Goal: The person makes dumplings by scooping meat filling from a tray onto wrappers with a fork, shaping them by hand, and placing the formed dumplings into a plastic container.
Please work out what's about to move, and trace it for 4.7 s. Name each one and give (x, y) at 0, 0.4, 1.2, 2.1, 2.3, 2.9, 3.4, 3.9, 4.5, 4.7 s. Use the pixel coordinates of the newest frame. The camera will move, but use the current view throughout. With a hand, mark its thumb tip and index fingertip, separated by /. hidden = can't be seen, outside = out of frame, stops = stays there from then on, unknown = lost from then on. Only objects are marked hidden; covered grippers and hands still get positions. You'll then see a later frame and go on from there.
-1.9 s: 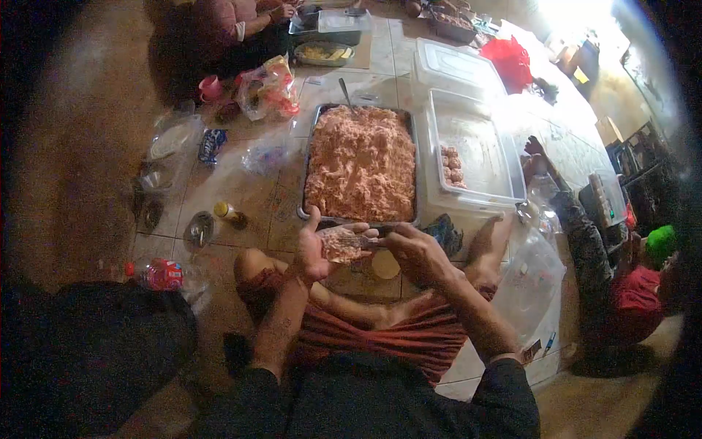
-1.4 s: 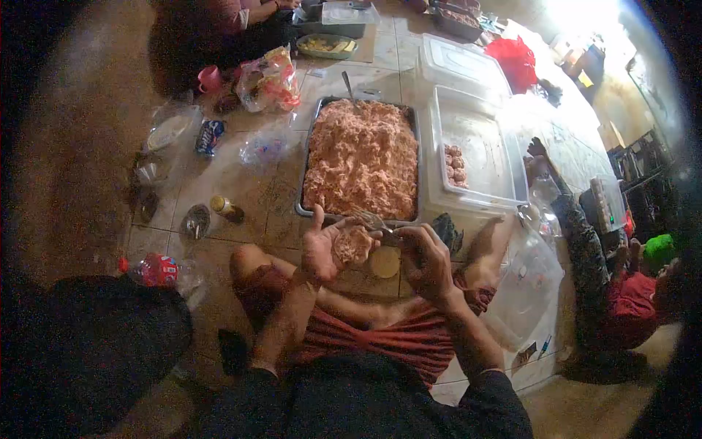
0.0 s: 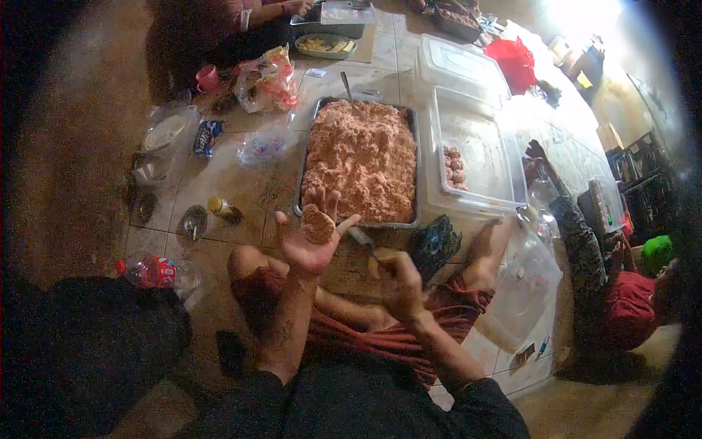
metal fork: (365, 241) (380, 228) (372, 242) (381, 223) (392, 244) (388, 252) (389, 249) (376, 250) (371, 249) (371, 265)
meat dumpling in a round wrapper: (318, 226) (332, 230) (341, 239) (356, 257) (347, 239) (341, 237) (333, 243) (343, 236) (344, 237) (334, 240)
left hand: (276, 209)/(311, 191) (292, 208)/(340, 202) (309, 208)/(357, 216) (363, 263)/(370, 247) (350, 234)/(364, 228) (365, 246)/(358, 233) (362, 247)/(345, 228) (365, 244)/(346, 230) (362, 249)/(351, 235) (355, 253)/(345, 235)
right hand: (384, 265)/(385, 258) (396, 249)/(394, 239) (389, 261)/(382, 249) (388, 244)/(390, 231) (397, 258)/(391, 254) (394, 269)/(388, 264) (392, 271)/(388, 261) (385, 268)/(382, 258) (382, 271)/(376, 264) (379, 288)/(372, 276)

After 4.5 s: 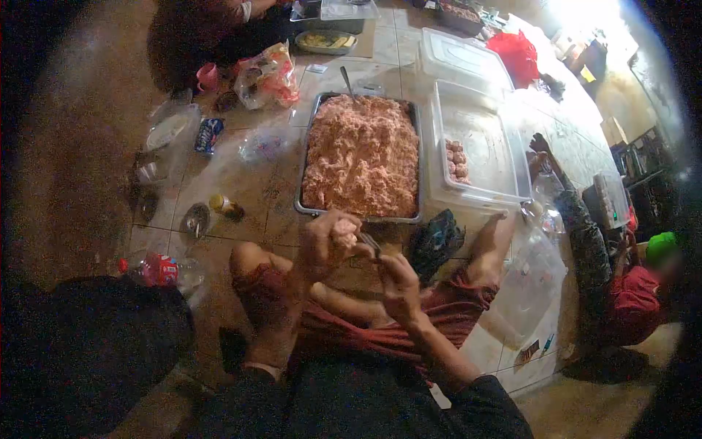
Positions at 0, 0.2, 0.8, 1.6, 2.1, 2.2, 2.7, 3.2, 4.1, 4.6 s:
metal fork: (372, 245) (373, 261) (372, 255) (398, 207) (364, 250) (373, 233) (391, 212) (374, 242) (359, 248) (363, 249)
meat dumpling in a round wrapper: (344, 233) (334, 235) (344, 241) (337, 246) (347, 243) stops
left hand: (362, 244)/(351, 231) (355, 248)/(346, 230) (361, 244)/(353, 234) (358, 264)/(348, 248) (366, 249)/(354, 243) (366, 249)/(352, 238) (367, 257)/(353, 248) (363, 244)/(352, 236) (366, 253)/(353, 235) (365, 252)/(354, 238)
right hand: (383, 267)/(378, 259) (381, 284)/(374, 272) (392, 272)/(388, 257) (410, 227)/(406, 206) (385, 262)/(387, 260) (393, 250)/(396, 247) (413, 227)/(410, 218) (393, 262)/(394, 257) (383, 258)/(382, 256) (384, 264)/(385, 258)

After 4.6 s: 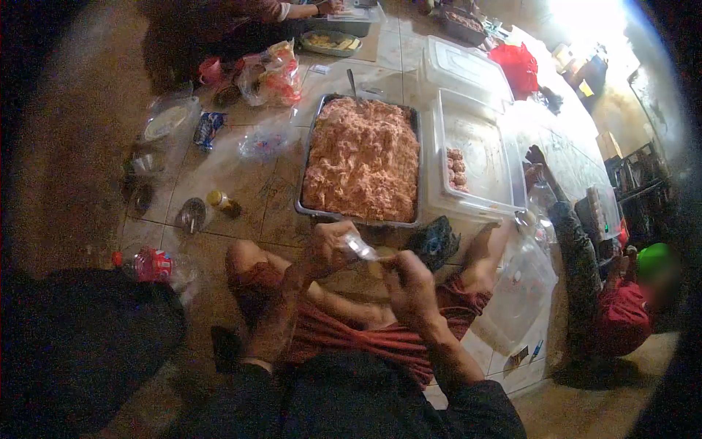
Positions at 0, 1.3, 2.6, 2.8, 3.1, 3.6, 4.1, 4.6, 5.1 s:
metal fork: (365, 251) (400, 212) (400, 212) (400, 212) (400, 212) (400, 212) (400, 212) hidden hidden
meat dumpling in a round wrapper: (347, 244) hidden hidden (468, 192) stops
left hand: (366, 255)/(355, 240) (348, 259)/(351, 253) (321, 246)/(333, 255) (319, 249)/(329, 259) (330, 247)/(341, 256) (385, 274)/(382, 268) (389, 264)/(385, 263) (380, 273)/(379, 267) (386, 265)/(382, 261)
right hand: (387, 267)/(387, 261) (483, 170)/(485, 165) (476, 180)/(477, 181) (467, 196)/(471, 194) (488, 176)/(480, 173) (445, 163)/(423, 174) (440, 181)/(425, 186) (390, 207)/(393, 197) (406, 182)/(398, 167)

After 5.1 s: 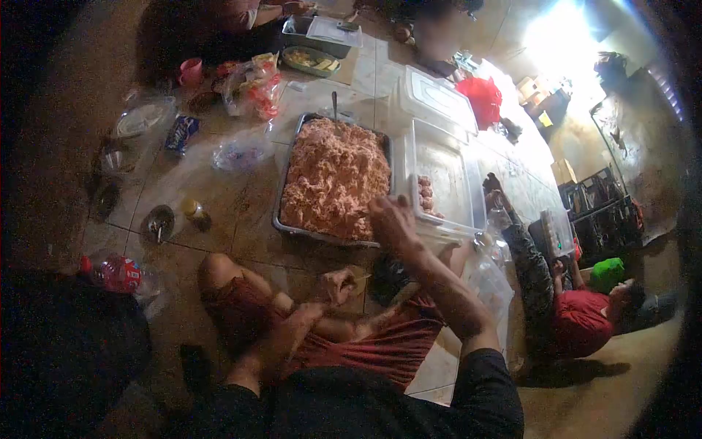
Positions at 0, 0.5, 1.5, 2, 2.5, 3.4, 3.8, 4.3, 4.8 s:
metal fork: hidden hidden (371, 198) hidden hidden (335, 276) (346, 273) (331, 268) (326, 276)
meat dumpling in a round wrapper: (353, 281) (345, 276) (335, 278) (338, 276) (341, 258) (325, 259) (313, 264) (307, 259) (312, 262)
left hand: (356, 282)/(352, 278) (346, 273)/(338, 268) (333, 279)/(335, 265) (330, 279)/(343, 271) (309, 229)/(350, 236) (292, 232)/(341, 234) (283, 234)/(336, 242) (272, 241)/(316, 231) (277, 241)/(324, 241)
right hand: (381, 205)/(375, 190) (377, 210)/(379, 211) (384, 193)/(380, 188) (386, 172)/(381, 169) (398, 218)/(397, 215) (357, 293)/(350, 281) (373, 288)/(361, 273) (346, 289)/(348, 277) (350, 293)/(345, 283)

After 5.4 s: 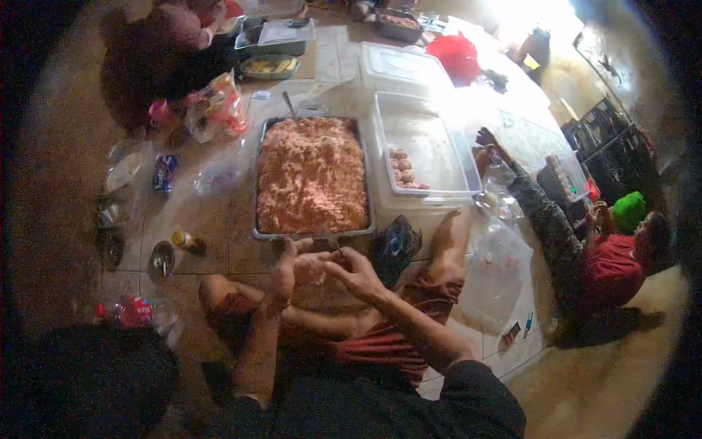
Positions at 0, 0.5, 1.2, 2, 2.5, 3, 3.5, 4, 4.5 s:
metal fork: (333, 246) (340, 240) (331, 268) (366, 245) (357, 256) (347, 268) (339, 267) (317, 266) (338, 263)
meat dumpling in a round wrapper: (310, 269) (302, 261) (296, 258) (273, 263) (284, 268) (299, 260) (288, 264) (297, 258) (301, 270)
left hand: (282, 238)/(314, 241) (307, 257)/(312, 249) (317, 260)/(299, 255) (300, 262)/(286, 264) (310, 269)/(291, 260) (326, 271)/(310, 248) (318, 278)/(305, 257) (321, 267)/(308, 254) (325, 284)/(311, 268)
right hand: (327, 265)/(330, 260) (341, 256)/(337, 251) (338, 287)/(331, 280) (381, 234)/(370, 232) (387, 260)/(369, 231) (349, 279)/(341, 276) (347, 294)/(341, 278) (334, 290)/(329, 277) (360, 278)/(360, 274)

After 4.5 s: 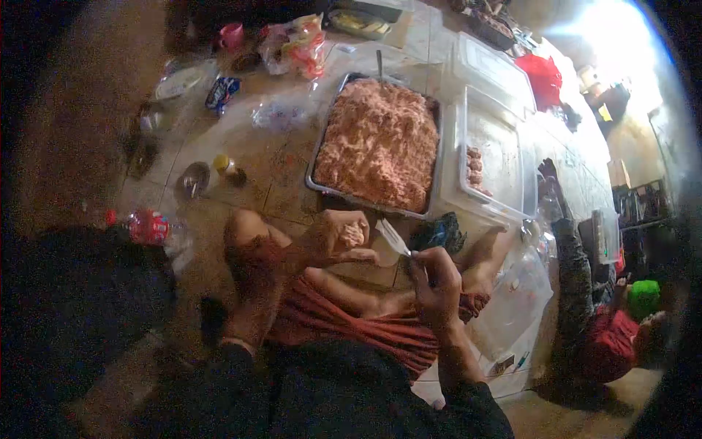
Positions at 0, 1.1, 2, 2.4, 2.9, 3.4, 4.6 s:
metal fork: (397, 241) (376, 243) (406, 230) (388, 229) (373, 237) (421, 221) (400, 241)
meat dumpling in a round wrapper: (352, 235) (357, 231) (357, 227) (356, 226) (357, 226) (336, 231) (354, 234)
left hand: (374, 258)/(363, 236) (378, 244)/(364, 230) (378, 237)/(365, 223) (378, 232)/(366, 222) (386, 231)/(375, 220) (366, 240)/(354, 234) (376, 251)/(370, 239)
right hand: (413, 264)/(415, 260) (394, 261)/(396, 258) (416, 251)/(419, 246) (402, 251)/(405, 248) (393, 252)/(394, 249) (432, 239)/(436, 237) (418, 261)/(424, 258)

